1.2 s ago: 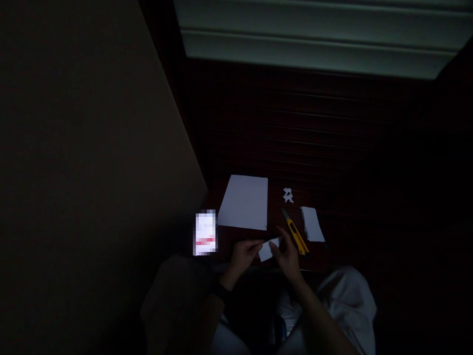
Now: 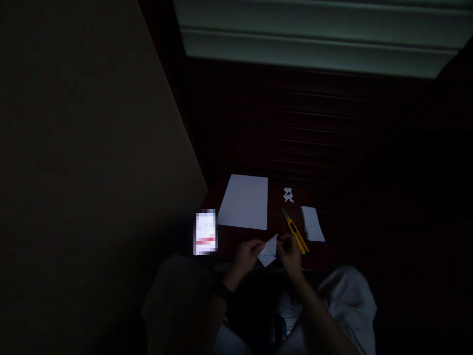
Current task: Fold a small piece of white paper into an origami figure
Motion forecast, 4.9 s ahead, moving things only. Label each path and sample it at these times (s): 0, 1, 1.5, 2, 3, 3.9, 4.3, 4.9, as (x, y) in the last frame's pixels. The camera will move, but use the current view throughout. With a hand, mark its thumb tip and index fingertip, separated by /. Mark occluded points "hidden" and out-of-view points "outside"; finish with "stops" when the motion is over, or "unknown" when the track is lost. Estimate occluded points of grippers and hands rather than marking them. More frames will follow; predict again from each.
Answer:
small folded white paper: (268, 250) (269, 247) (268, 244) (267, 242) (267, 241) (266, 238) (265, 242) (265, 243)
left hand: (264, 245)/(267, 245) (266, 246)/(268, 251) (266, 244)/(267, 249) (264, 243)/(268, 241) (263, 244)/(265, 236) (263, 243)/(267, 236) (263, 247)/(266, 233) (261, 240)/(263, 235)
right hand: (282, 241)/(279, 240) (275, 242)/(271, 242) (276, 239)/(272, 240) (276, 240)/(274, 243) (272, 249)/(265, 240) (268, 247)/(264, 239) (267, 245)/(266, 238) (272, 240)/(276, 234)

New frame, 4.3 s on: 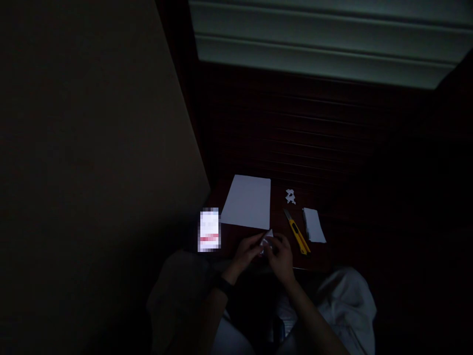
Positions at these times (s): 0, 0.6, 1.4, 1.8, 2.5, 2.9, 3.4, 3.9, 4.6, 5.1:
small folded white paper: (266, 242) (266, 243) (263, 246) (264, 249) (264, 252) (264, 252) (264, 255) (264, 255) (263, 253) (266, 250)
left hand: (264, 247)/(268, 233) (263, 240)/(265, 235) (261, 242)/(264, 236) (262, 244)/(265, 237) (263, 245)/(266, 239) (264, 247)/(266, 241) (264, 248)/(262, 244) (262, 250)/(262, 243) (262, 243)/(262, 240) (264, 243)/(264, 240)
right hand: (268, 245)/(267, 238) (273, 241)/(277, 234) (271, 243)/(270, 240) (271, 244)/(271, 234) (272, 243)/(270, 239) (271, 246)/(270, 237) (271, 248)/(266, 243) (271, 248)/(268, 245) (267, 247)/(268, 240) (270, 244)/(271, 241)

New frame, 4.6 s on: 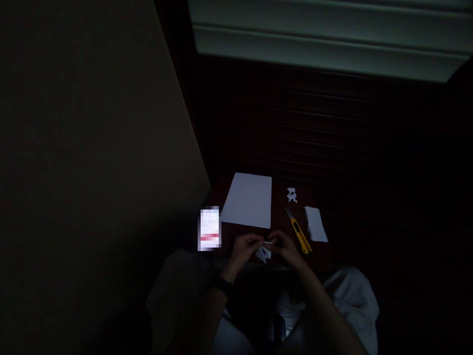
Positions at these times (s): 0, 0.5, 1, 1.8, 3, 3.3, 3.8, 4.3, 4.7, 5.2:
small folded white paper: (264, 251) (267, 248) (267, 244) (269, 253) (268, 246) (268, 246) (267, 249) (266, 248) (267, 243) (267, 242)
left hand: (262, 242)/(263, 239) (265, 242)/(265, 238) (262, 239)/(263, 237) (267, 244)/(267, 250) (264, 243)/(265, 243) (264, 244)/(264, 244) (262, 245)/(264, 243) (260, 246)/(265, 244) (261, 244)/(264, 242) (264, 243)/(265, 238)

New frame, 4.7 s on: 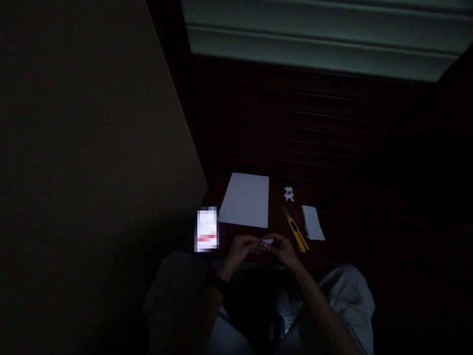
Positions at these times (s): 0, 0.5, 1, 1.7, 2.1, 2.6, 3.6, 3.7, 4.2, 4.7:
small folded white paper: (265, 243) (265, 242) (266, 243) (268, 245) (267, 245) (266, 247) (265, 247) (265, 249) (265, 255) (268, 257)
left hand: (259, 244)/(262, 242) (263, 243)/(263, 237) (263, 243)/(264, 239) (264, 245)/(265, 243) (264, 246)/(263, 238) (264, 247)/(263, 238) (262, 241)/(263, 245) (262, 243)/(263, 246) (264, 246)/(265, 251) (268, 251)/(266, 254)
right hand: (267, 245)/(266, 241) (264, 249)/(266, 237) (265, 250)/(266, 237) (265, 251)/(266, 236) (269, 246)/(270, 235) (273, 241)/(273, 236) (270, 243)/(269, 248) (270, 242)/(270, 250) (268, 242)/(271, 247) (269, 242)/(271, 246)

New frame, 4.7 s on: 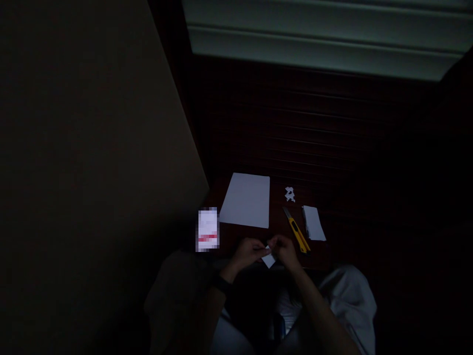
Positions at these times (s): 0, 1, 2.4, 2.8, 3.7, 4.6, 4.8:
small folded white paper: (268, 257) (269, 239) (265, 241) (262, 252) (265, 242) (264, 252) (263, 250)
left hand: (269, 251)/(267, 254) (231, 219)/(225, 209) (260, 236)/(260, 245) stops

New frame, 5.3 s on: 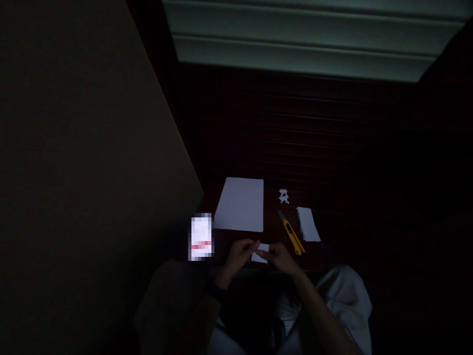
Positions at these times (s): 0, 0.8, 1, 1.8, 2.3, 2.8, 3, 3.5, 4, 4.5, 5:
small folded white paper: (260, 253) (261, 249) (261, 248) (261, 248) (263, 247) (262, 251) (263, 251) (263, 248) stops
left hand: (258, 244)/(258, 252) (257, 243)/(259, 244) (255, 242)/(258, 245) (256, 241)/(258, 242) (258, 245)/(259, 245) (257, 248)/(260, 246) (258, 249)/(260, 246) (255, 245)/(260, 241) (256, 243)/(260, 242) (257, 243)/(259, 239) (255, 240)/(258, 236)
right hand: (262, 253)/(267, 262) (266, 247)/(266, 257) (267, 244)/(266, 253) (268, 243)/(269, 253) (268, 247)/(266, 245) (269, 248)/(266, 247) (270, 248)/(267, 247) (272, 243)/(267, 241) (271, 242)/(267, 241) (271, 241)/(270, 250) (270, 246)/(268, 238)

